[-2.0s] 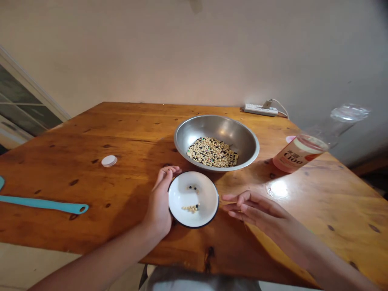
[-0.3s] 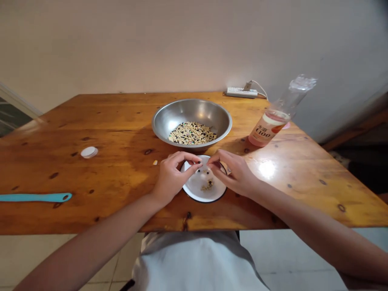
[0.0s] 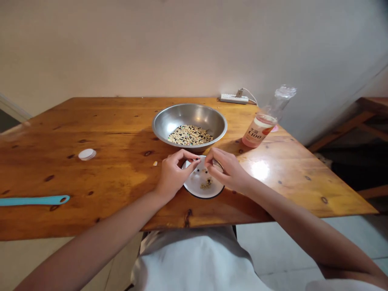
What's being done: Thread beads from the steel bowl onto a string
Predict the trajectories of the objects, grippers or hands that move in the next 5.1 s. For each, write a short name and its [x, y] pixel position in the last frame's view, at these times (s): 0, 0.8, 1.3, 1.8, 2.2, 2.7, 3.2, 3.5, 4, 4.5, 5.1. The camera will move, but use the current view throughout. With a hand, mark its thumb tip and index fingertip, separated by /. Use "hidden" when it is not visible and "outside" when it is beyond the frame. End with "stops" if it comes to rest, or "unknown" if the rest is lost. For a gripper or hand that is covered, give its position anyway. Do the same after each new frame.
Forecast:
thin clear beading string: [204, 162] [204, 163] [206, 165] [205, 167] [207, 168] [207, 170] [207, 170] [208, 169] [207, 164] [204, 160] [203, 162]
black bead: hidden [199, 159] [199, 163] [200, 165] [203, 167] [204, 169] [204, 169] [205, 168] [206, 163] [204, 159] hidden
left hand: [199, 161]/[197, 160] [200, 161]/[198, 161] [204, 164]/[196, 165] [208, 168]/[196, 169] [207, 169]/[200, 169] [208, 172]/[201, 169] [209, 171]/[200, 169] [209, 171]/[201, 169] [203, 164]/[205, 164] [199, 160]/[203, 162] [192, 157]/[195, 159]
right hand: [208, 165]/[210, 168] [208, 166]/[209, 168] [209, 169]/[211, 173] [209, 168]/[213, 172] [209, 170]/[213, 174] [211, 172]/[214, 176] [211, 172]/[213, 175] [211, 172]/[212, 176] [209, 165]/[209, 168] [206, 161]/[203, 164] [205, 163]/[204, 163]

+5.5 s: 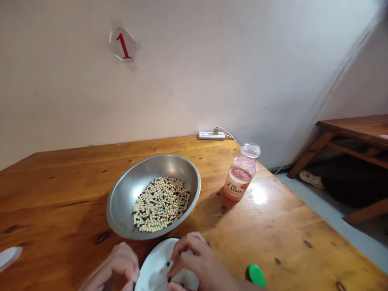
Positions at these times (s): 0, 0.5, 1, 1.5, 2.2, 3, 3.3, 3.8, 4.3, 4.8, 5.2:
thin clear beading string: [164, 282] [168, 277] [173, 271] [173, 268] [173, 263] [127, 280] [122, 285] outside [124, 289] outside [122, 285]
cream bead: hidden hidden hidden hidden hidden outside outside outside outside [103, 276] [104, 266]
right hand: outside/[168, 276] outside/[167, 284] [180, 273]/[176, 274] [176, 264]/[178, 273] [175, 255]/[181, 267] unknown

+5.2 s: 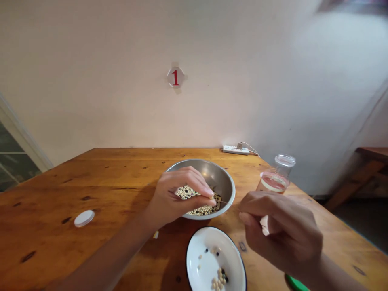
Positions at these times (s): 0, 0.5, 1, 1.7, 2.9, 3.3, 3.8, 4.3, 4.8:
thin clear beading string: [229, 205] [230, 204] [231, 206] [228, 204] [234, 213] [232, 206] [232, 208] [233, 209] [233, 212]
right hand: [249, 208]/[248, 230] [249, 205]/[249, 229] [251, 212]/[250, 236] [245, 210]/[246, 233] [248, 213]/[253, 238] [245, 209]/[252, 231] [243, 209]/[250, 231] [246, 210]/[252, 236] [248, 214]/[253, 238]

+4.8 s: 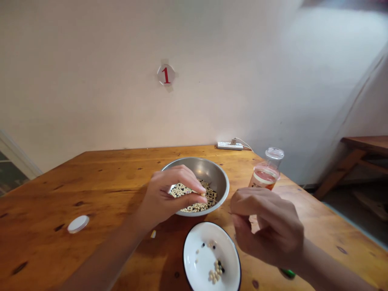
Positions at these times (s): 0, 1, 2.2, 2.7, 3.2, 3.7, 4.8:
thin clear beading string: [222, 206] [220, 209] [217, 198] [212, 193] [206, 183] [199, 206] [207, 191]
cream bead: [203, 194] [205, 197] [212, 195] hidden hidden hidden hidden
left hand: [206, 200]/[204, 195] [208, 201]/[208, 197] [215, 200]/[215, 197] [212, 197]/[215, 196] [190, 180]/[192, 180] [191, 177]/[189, 179] [201, 190]/[198, 191]
right hand: [236, 208]/[239, 230] [231, 209]/[235, 231] [223, 196]/[228, 210] [212, 193]/[213, 196] [215, 192]/[217, 194] [215, 271]/[218, 267] [210, 190]/[202, 173]

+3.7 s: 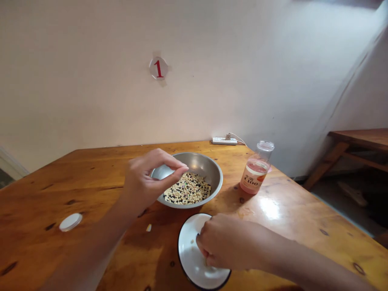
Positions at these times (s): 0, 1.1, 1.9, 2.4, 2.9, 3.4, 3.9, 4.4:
thin clear beading string: [193, 198] [199, 182] [208, 188] [209, 194] [207, 191] [203, 192] [200, 194] [190, 188]
left hand: [184, 169]/[181, 171] [193, 182]/[191, 182] [201, 189]/[192, 187] [205, 194]/[187, 191] [204, 195]/[188, 195] [209, 198]/[198, 196] [207, 198]/[194, 200] [175, 183]/[154, 183]
right hand: [208, 258]/[211, 254] [202, 182]/[195, 165] [221, 180]/[221, 185] [218, 185]/[218, 190] [216, 186]/[216, 190] [205, 192]/[203, 193] [200, 197]/[204, 197] [203, 198]/[205, 201]

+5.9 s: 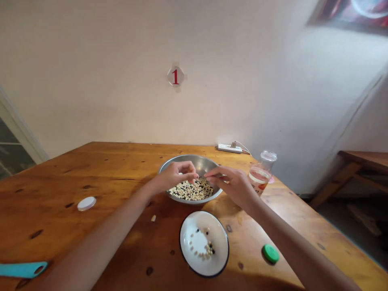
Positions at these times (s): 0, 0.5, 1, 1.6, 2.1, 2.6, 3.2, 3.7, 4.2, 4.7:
thin clear beading string: [201, 176] [203, 183] [206, 180] [205, 185] [221, 200] [213, 214] [211, 218] stops
left hand: [198, 179]/[193, 181] [205, 182]/[198, 183] [204, 184]/[202, 180] [187, 202]/[193, 202] [193, 196]/[194, 195] [193, 193]/[195, 195] stops
right hand: [209, 180]/[204, 180] [202, 185]/[202, 185] [208, 175]/[208, 177] [210, 180]/[211, 181] [224, 197]/[224, 198] [214, 210]/[215, 212] [212, 214]/[213, 215] stops

